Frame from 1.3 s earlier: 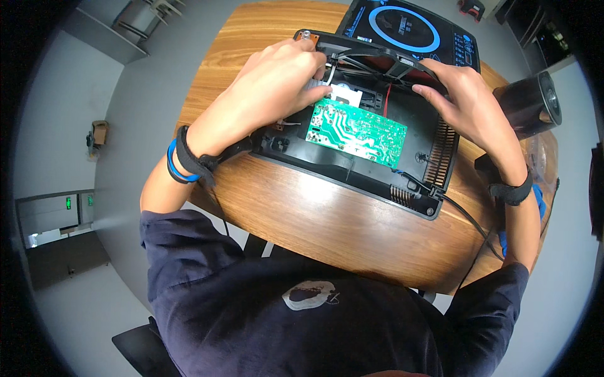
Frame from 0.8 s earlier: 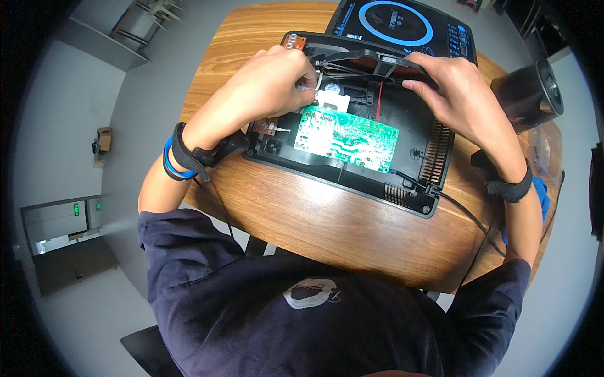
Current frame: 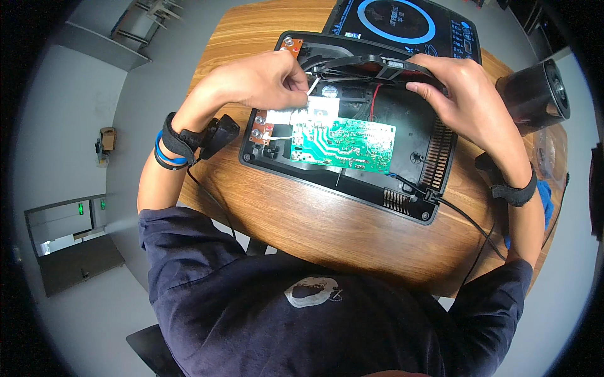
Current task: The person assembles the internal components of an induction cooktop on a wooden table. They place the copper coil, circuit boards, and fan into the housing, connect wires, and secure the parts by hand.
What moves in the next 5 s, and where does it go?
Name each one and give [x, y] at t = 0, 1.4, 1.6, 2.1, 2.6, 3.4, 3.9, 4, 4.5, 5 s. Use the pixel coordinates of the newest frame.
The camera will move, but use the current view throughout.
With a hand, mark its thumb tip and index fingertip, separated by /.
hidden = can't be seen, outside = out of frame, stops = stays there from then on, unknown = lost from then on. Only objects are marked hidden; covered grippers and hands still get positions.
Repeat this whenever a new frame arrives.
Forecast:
round copper induction coil: [374, 67] [374, 70] [374, 69] [374, 66] [375, 68] [362, 64] [365, 68] stops
green main circuit board with heatsink: [340, 141] [340, 141] [340, 141] [340, 141] [340, 141] [340, 141] [340, 141] [340, 141] [355, 134] [354, 138]
black cooling fan: hidden [279, 70] [279, 67] [279, 61] [281, 58] [259, 86] [256, 113] [251, 121] hidden hidden
left hand: [300, 101]/[297, 98] [290, 85]/[288, 78] [286, 84]/[285, 76] [281, 74]/[279, 68] [259, 82]/[258, 72] [239, 129]/[245, 118] [255, 169]/[246, 162] [257, 174]/[248, 166] [313, 156]/[334, 120] [313, 162]/[350, 113]
right hand: [413, 88]/[407, 62] [412, 93]/[405, 69] [411, 94]/[405, 68] [411, 91]/[407, 59] [414, 89]/[406, 65] [412, 69]/[377, 50] [417, 81]/[375, 53] [420, 87]/[378, 55] [442, 139]/[439, 120] [448, 148]/[440, 124]

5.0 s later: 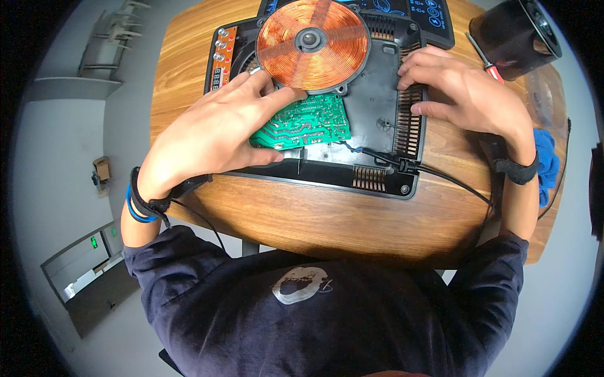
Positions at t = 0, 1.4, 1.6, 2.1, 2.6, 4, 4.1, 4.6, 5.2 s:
round copper induction coil: [311, 42] [306, 27] [314, 24] [317, 30] [296, 32] [306, 40] stops
green main circuit board with heatsink: [300, 121] [309, 116] [316, 115] [318, 114] [314, 113] [307, 106] [312, 105] [347, 91] [309, 80]
left hand: [269, 154]/[296, 92] [288, 150]/[316, 92] [288, 146]/[319, 90] [301, 136]/[330, 94] [294, 138]/[322, 94] [288, 130]/[317, 92] [288, 125]/[317, 91] [302, 89]/[327, 72] [250, 83]/[239, 22]
right hand: [422, 107]/[406, 80] [358, 10]/outside [373, 5]/outside [375, 13]/outside outside [324, 23]/[315, 5] [339, 55]/[326, 36] [371, 105]/[348, 77] [375, 107]/[349, 76]

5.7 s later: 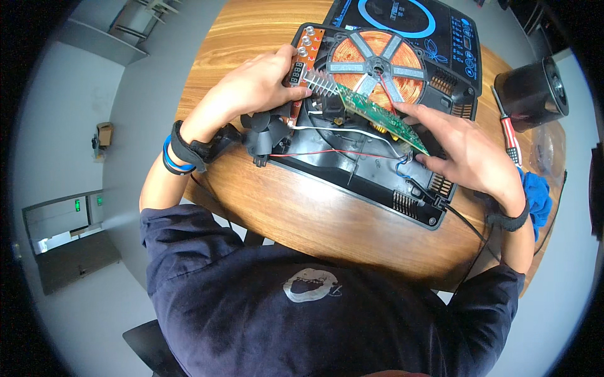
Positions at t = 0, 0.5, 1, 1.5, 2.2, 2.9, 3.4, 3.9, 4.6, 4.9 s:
round copper induction coil: [376, 69] [376, 69] [376, 69] [376, 69] [376, 69] [376, 69] [376, 69] [371, 73] [370, 68] [360, 61]
green main circuit board with heatsink: [373, 116] [365, 129] [359, 123] [363, 106] [380, 91] [382, 90] [401, 87] [401, 82] [411, 91] [428, 99]
black cooling fan: [264, 127] [264, 127] [264, 127] [264, 127] [264, 127] [278, 192] [287, 118] [287, 106] stops
long orange control board with display: [299, 74] [301, 71] [288, 64] [285, 54] [307, 88] stops
left hand: [305, 89]/[295, 54] [306, 86]/[276, 73] [292, 78]/[271, 75] [299, 46]/[268, 55] [276, 126]/[266, 118] [264, 206]/[277, 194] [269, 127]/[281, 90] [321, 64]/[333, 41] [371, 37]/[359, 27] [377, 13]/[355, 10]
right hand: [427, 156]/[399, 101] [410, 171]/[391, 113] [390, 160]/[385, 113] [405, 140]/[382, 89] [412, 131]/[394, 87] [412, 132]/[398, 90] [421, 128]/[407, 91] [419, 127]/[407, 93] [399, 121]/[404, 92] [416, 123]/[415, 101]

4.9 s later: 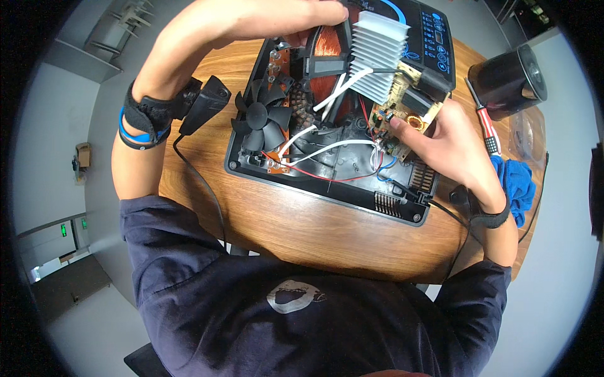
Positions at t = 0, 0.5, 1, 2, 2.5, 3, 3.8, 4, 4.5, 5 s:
round copper induction coil: [330, 66] [335, 55] [357, 63] [398, 103] [357, 104] [349, 103] [359, 102] [354, 100] stops
green main circuit board with heatsink: [401, 99] [409, 109] [418, 111] [417, 134] [393, 154] stops
black cooling fan: [260, 115] [260, 115] [260, 115] [260, 115] [260, 115] [260, 115] [260, 115] [260, 115] [269, 117] [288, 117]
left hand: [345, 16]/[323, 15] [346, 6]/[316, 9] [361, 23]/[347, 43] [391, 72]/[387, 51] [376, 51]/[368, 48] [362, 65]/[362, 53] [323, 152]/[370, 100] [318, 159]/[360, 105] [276, 128]/[276, 72] [294, 125]/[292, 76]
right hand: [391, 123]/[388, 101] [396, 128]/[390, 106] [414, 117]/[403, 109] [427, 113]/[422, 97] [407, 110]/[403, 91] [422, 108]/[413, 86] [436, 113]/[424, 90] [438, 114]/[427, 93] [441, 118]/[431, 100] [453, 111]/[438, 95]

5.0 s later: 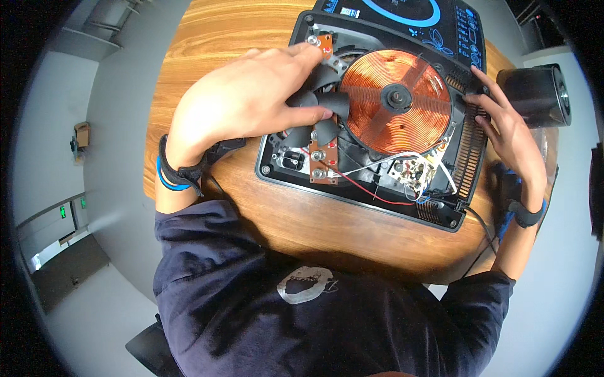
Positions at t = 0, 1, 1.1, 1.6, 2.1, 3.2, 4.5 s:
black cooling fan: [313, 106] [403, 116] [410, 118] [434, 111] [451, 109] [418, 263] [404, 225]
long orange control board with display: [324, 118] [324, 118] [324, 118] [332, 99] [339, 106] [336, 97] [388, 51]
left hand: [319, 115]/[318, 57] [408, 111]/[413, 60] [401, 90]/[409, 54] [313, 119]/[355, 94] [315, 123]/[348, 107] [331, 133]/[328, 92] [347, 28]/outside
right hand: [483, 117]/[471, 97] [412, 143]/[403, 68] [413, 129]/[395, 77] [456, 123]/[427, 81] [468, 115]/[440, 82] [434, 261]/[425, 237] [419, 222]/[423, 202]

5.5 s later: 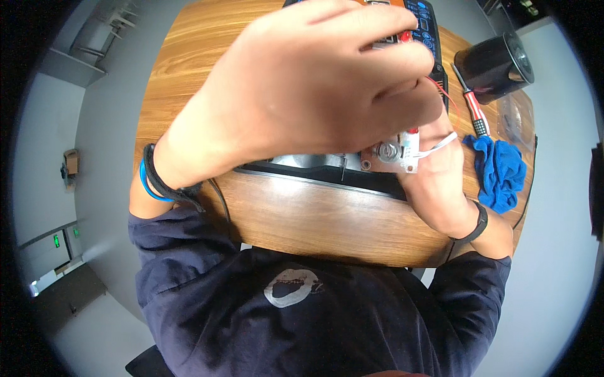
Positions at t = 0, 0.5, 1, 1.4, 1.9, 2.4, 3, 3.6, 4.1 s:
black cooling fan: [402, 131] [416, 113] [416, 113] [416, 113] hidden hidden hidden hidden hidden
long orange control board with display: [394, 90] [336, 90] [277, 97] [275, 103] [282, 99] [286, 106] [287, 86] [275, 92] [282, 93]
left hand: [382, 83]/[401, 72] [325, 129]/[345, 112] [251, 141]/[270, 132] [253, 137]/[280, 111] [233, 118]/[273, 82] [248, 110]/[273, 66] [241, 110]/[268, 60] [244, 113]/[267, 52] [255, 110]/[273, 60]
right hand: [381, 137]/[384, 100] [379, 243]/[358, 221] [451, 116]/[450, 113] [447, 112]/[448, 98] [364, 87]/[333, 55] [293, 88]/[280, 84] [296, 68]/[270, 64] [284, 73]/[258, 75] [288, 75]/[261, 78]

